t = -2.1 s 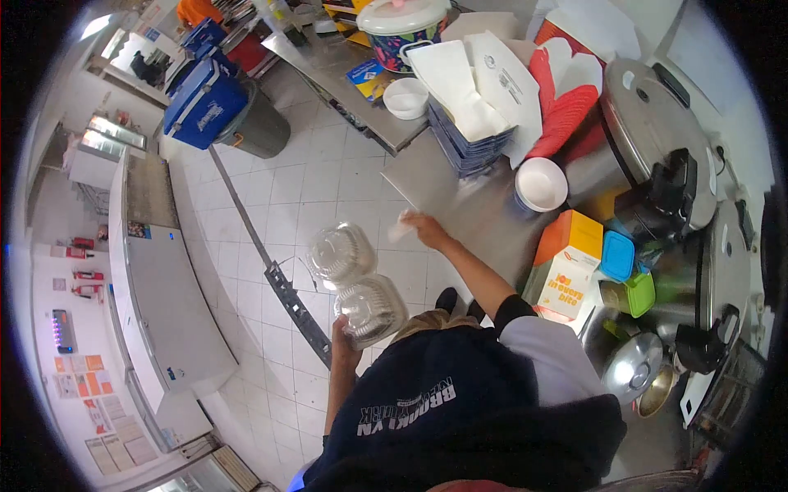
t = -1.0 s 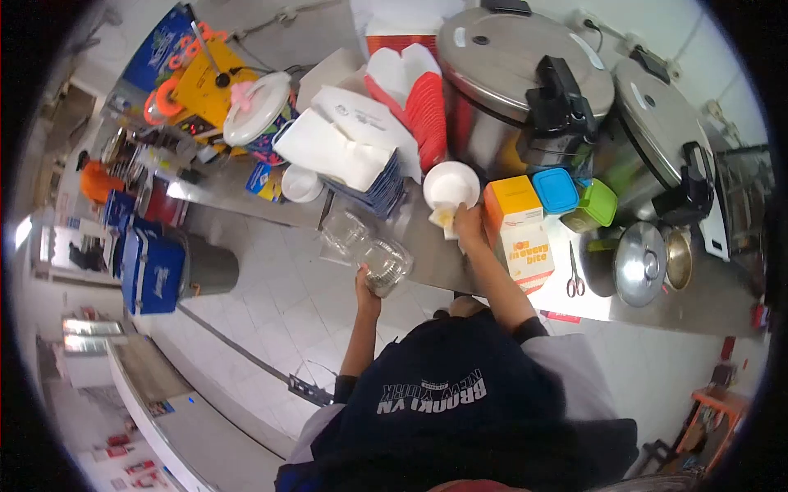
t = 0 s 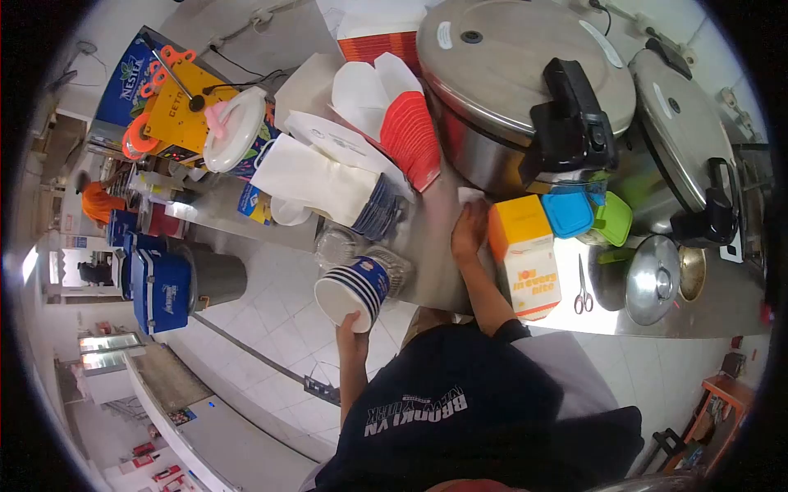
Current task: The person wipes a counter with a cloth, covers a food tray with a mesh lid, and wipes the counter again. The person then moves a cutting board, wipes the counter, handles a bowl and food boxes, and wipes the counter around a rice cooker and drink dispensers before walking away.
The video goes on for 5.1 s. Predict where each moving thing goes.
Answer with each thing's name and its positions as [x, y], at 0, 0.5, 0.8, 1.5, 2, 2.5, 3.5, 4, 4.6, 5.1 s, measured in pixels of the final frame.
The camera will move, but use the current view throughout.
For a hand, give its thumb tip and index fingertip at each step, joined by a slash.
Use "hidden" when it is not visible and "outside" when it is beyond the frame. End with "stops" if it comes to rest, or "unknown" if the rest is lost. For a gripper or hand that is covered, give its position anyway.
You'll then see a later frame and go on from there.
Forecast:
white wiping cloth: [470, 197] [438, 178] [418, 213] [470, 253] [423, 302] [354, 289] [282, 233] [289, 278] [400, 350] [423, 314]
stack of blue and white paper bowls: [352, 293] [361, 292] [357, 290] [434, 217] stops
blue and yellow glove box: [255, 204] [255, 204] [255, 204] [255, 204] [255, 204] [255, 204] [245, 206] [282, 264] [377, 287] [383, 267]
white divided bowl: [289, 210] [289, 210] [289, 210] [289, 210] [289, 210] [289, 210] [283, 207] [287, 243] [405, 261] [430, 256]
left hand: [355, 315]/[351, 302] [356, 312]/[355, 300] [353, 312]/[357, 301] [423, 236]/[426, 227] [371, 244]/[379, 243] [344, 226]/[362, 223] [244, 210]/[241, 208] [267, 247]/[287, 242] [362, 263]/[385, 261] [381, 281]/[387, 262]
right hand: [464, 215]/[469, 201] [449, 196]/[441, 174] [444, 222]/[431, 211] [467, 269]/[454, 250] [444, 303]/[430, 300] [370, 287]/[353, 289] [291, 231]/[290, 225] [299, 273]/[292, 266] [408, 363]/[412, 331] [429, 309]/[427, 283]

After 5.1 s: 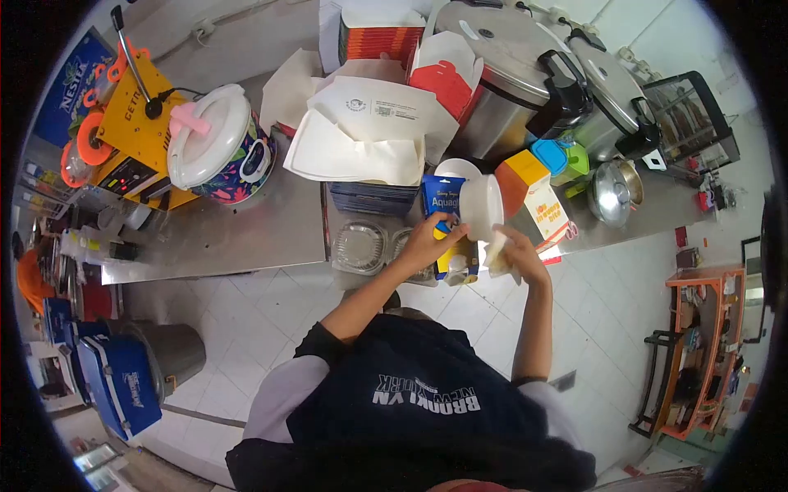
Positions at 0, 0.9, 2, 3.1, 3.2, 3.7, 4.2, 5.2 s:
white wiping cloth: [499, 255] [496, 274] [278, 146] [244, 204] [256, 199] [185, 243] [181, 264] [192, 209]
blue and yellow glove box: [449, 226] [475, 249] [454, 248] stops
white divided bowl: [481, 207] [465, 174] stops
left hand: [463, 233]/[450, 222] [480, 264]/[467, 233] [229, 300]/[231, 298] [193, 285]/[192, 280] [194, 282]/[193, 278] [181, 308]/[185, 307] [193, 292]/[185, 294] [199, 341]/[208, 344]
right hand: [504, 247]/[491, 228] [508, 275]/[507, 259] [281, 156]/[280, 142] [251, 221]/[239, 200] [257, 219]/[249, 200] [198, 255]/[181, 243] [199, 268]/[184, 258] [191, 222]/[186, 207]

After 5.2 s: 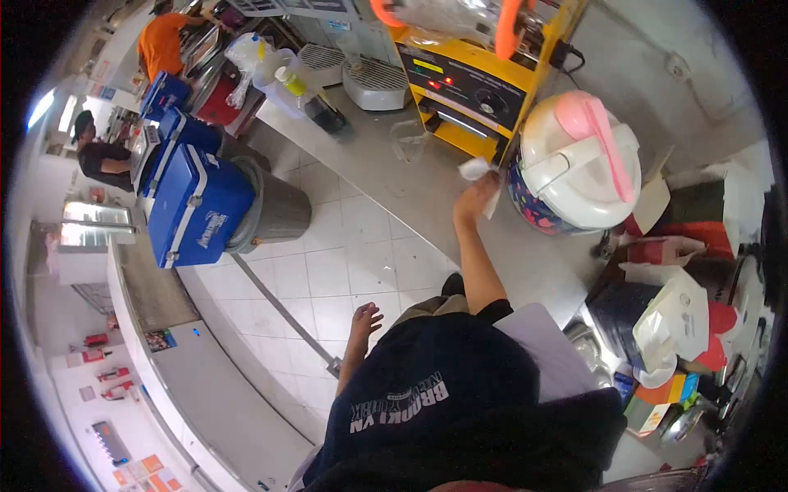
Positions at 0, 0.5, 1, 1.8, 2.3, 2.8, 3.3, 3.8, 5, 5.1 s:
white wiping cloth: [479, 176] [571, 262] [508, 233] [422, 150] [406, 131] [465, 175] [375, 175] [410, 259] [367, 162] [359, 158]
dark bottle with yellow-green neck and white cap: [314, 103] [314, 103] [314, 103] [314, 103] [314, 103] [316, 109] [316, 118] [465, 199] [544, 256] [544, 256]
left hand: [373, 303]/[373, 304] [429, 288]/[430, 287] [437, 287]/[440, 287] [321, 205]/[330, 208] [316, 119]/[288, 111] [326, 114]/[298, 105] [324, 125]/[306, 113] [448, 216]/[448, 177] [336, 171]/[328, 159] [326, 163]/[319, 152]
right hand: [464, 185]/[474, 167] [563, 280]/[574, 256] [509, 257]/[512, 229] [406, 163]/[403, 141] [391, 147]/[389, 125] [448, 185]/[456, 163] [369, 182]/[357, 166] [422, 271]/[407, 249] [351, 161]/[348, 148] [367, 152]/[367, 143]

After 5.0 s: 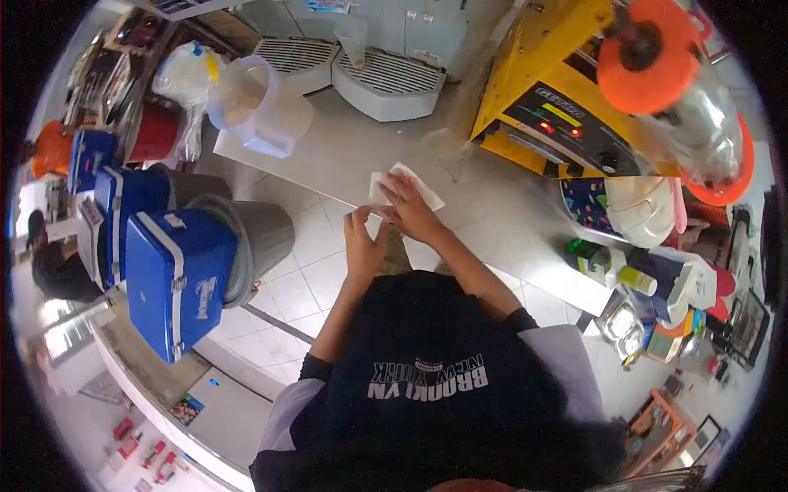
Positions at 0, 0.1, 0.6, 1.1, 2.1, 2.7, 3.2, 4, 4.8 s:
left hand: [385, 222]/[369, 209] [365, 213]/[350, 201] [335, 195]/[321, 183] [333, 199]/[320, 184] [343, 202]/[325, 178] stops
right hand: [397, 202]/[388, 187] [413, 186]/[409, 174] [447, 176]/[454, 165] [444, 170]/[448, 161] [457, 192]/[463, 194] [441, 227]/[440, 209] [444, 207]/[446, 185] [446, 187]/[445, 168] [435, 145]/[433, 134]

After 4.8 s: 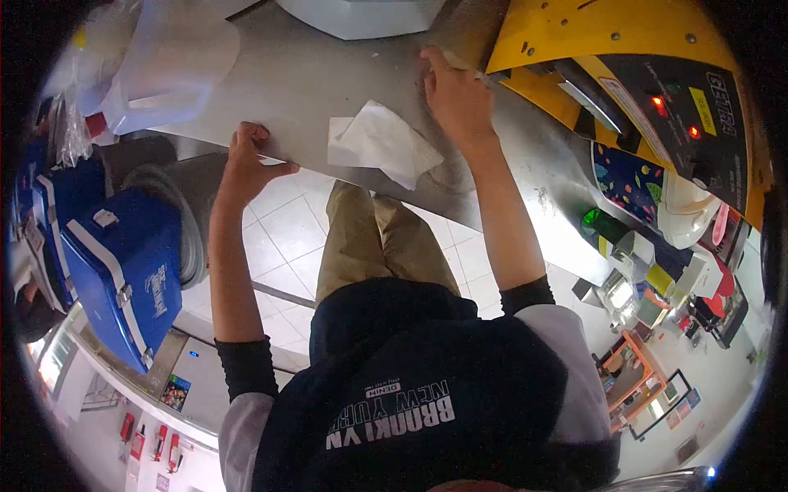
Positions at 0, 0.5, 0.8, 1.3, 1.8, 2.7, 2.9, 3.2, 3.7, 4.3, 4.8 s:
white wiping cloth: [383, 144] [383, 144] [383, 144] [383, 144] [447, 50] [301, 154] [414, 172] [562, 218] [368, 142] [210, 82] [183, 114]
translucent plastic pitcher: [170, 65] [170, 65] [170, 65] [170, 65] [170, 65] [170, 65] [170, 65] [152, 62] [132, 309] [133, 324] [94, 238]
left hand: [292, 167]/[263, 133] [291, 166]/[262, 133] [292, 168]/[260, 135] [291, 168]/[260, 136] [291, 171]/[258, 135] [251, 150]/[238, 137] [179, 124]/[156, 126] [130, 105]/[148, 106] [122, 380]/[144, 386] [125, 376]/[146, 379] [73, 302]/[93, 298]
right hand: [433, 76]/[430, 59] [427, 74]/[429, 56] [423, 75]/[428, 55] [405, 100]/[411, 75] [443, 99]/[437, 54] [322, 177]/[296, 153] [452, 217]/[441, 200] [547, 243]/[571, 228] [344, 180]/[367, 143] [221, 114]/[202, 87] [181, 132]/[163, 114]

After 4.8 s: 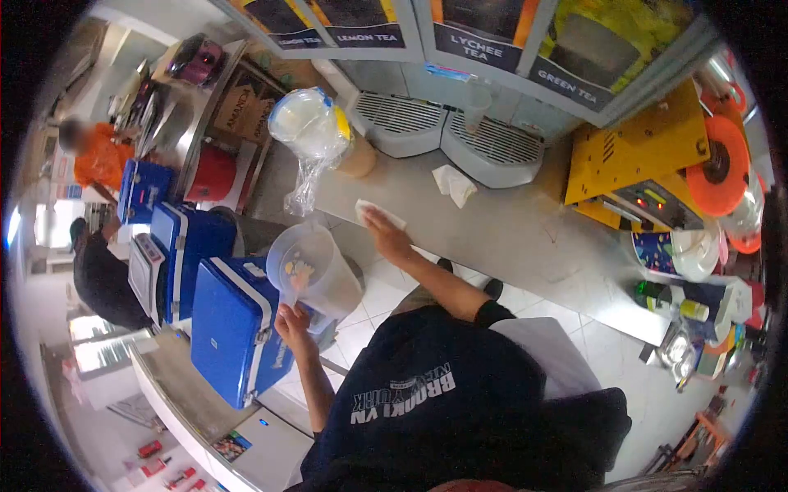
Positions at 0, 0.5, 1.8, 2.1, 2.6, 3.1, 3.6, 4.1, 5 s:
white wiping cloth: [377, 214] [451, 174] [405, 227] [413, 201] [622, 285] [464, 310] [655, 360] [451, 384] [373, 382]
translucent plastic pitcher: [315, 271] [337, 251] [344, 240] [354, 229] [398, 194] [402, 188] stops
left hand: [280, 305]/[298, 311] [302, 271]/[315, 284] [306, 255]/[319, 269] [318, 249]/[328, 266] [361, 214]/[372, 231] [384, 226]/[384, 224] [483, 374]/[481, 368] [442, 457]/[440, 451] [376, 485]/[381, 481]
right hand: [379, 226]/[369, 210] [444, 196]/[441, 174] [426, 237]/[411, 222] [419, 226]/[411, 213] [614, 287]/[620, 277] [483, 315]/[470, 308] [648, 366]/[653, 362] [456, 384]/[448, 378] [361, 385]/[363, 380]

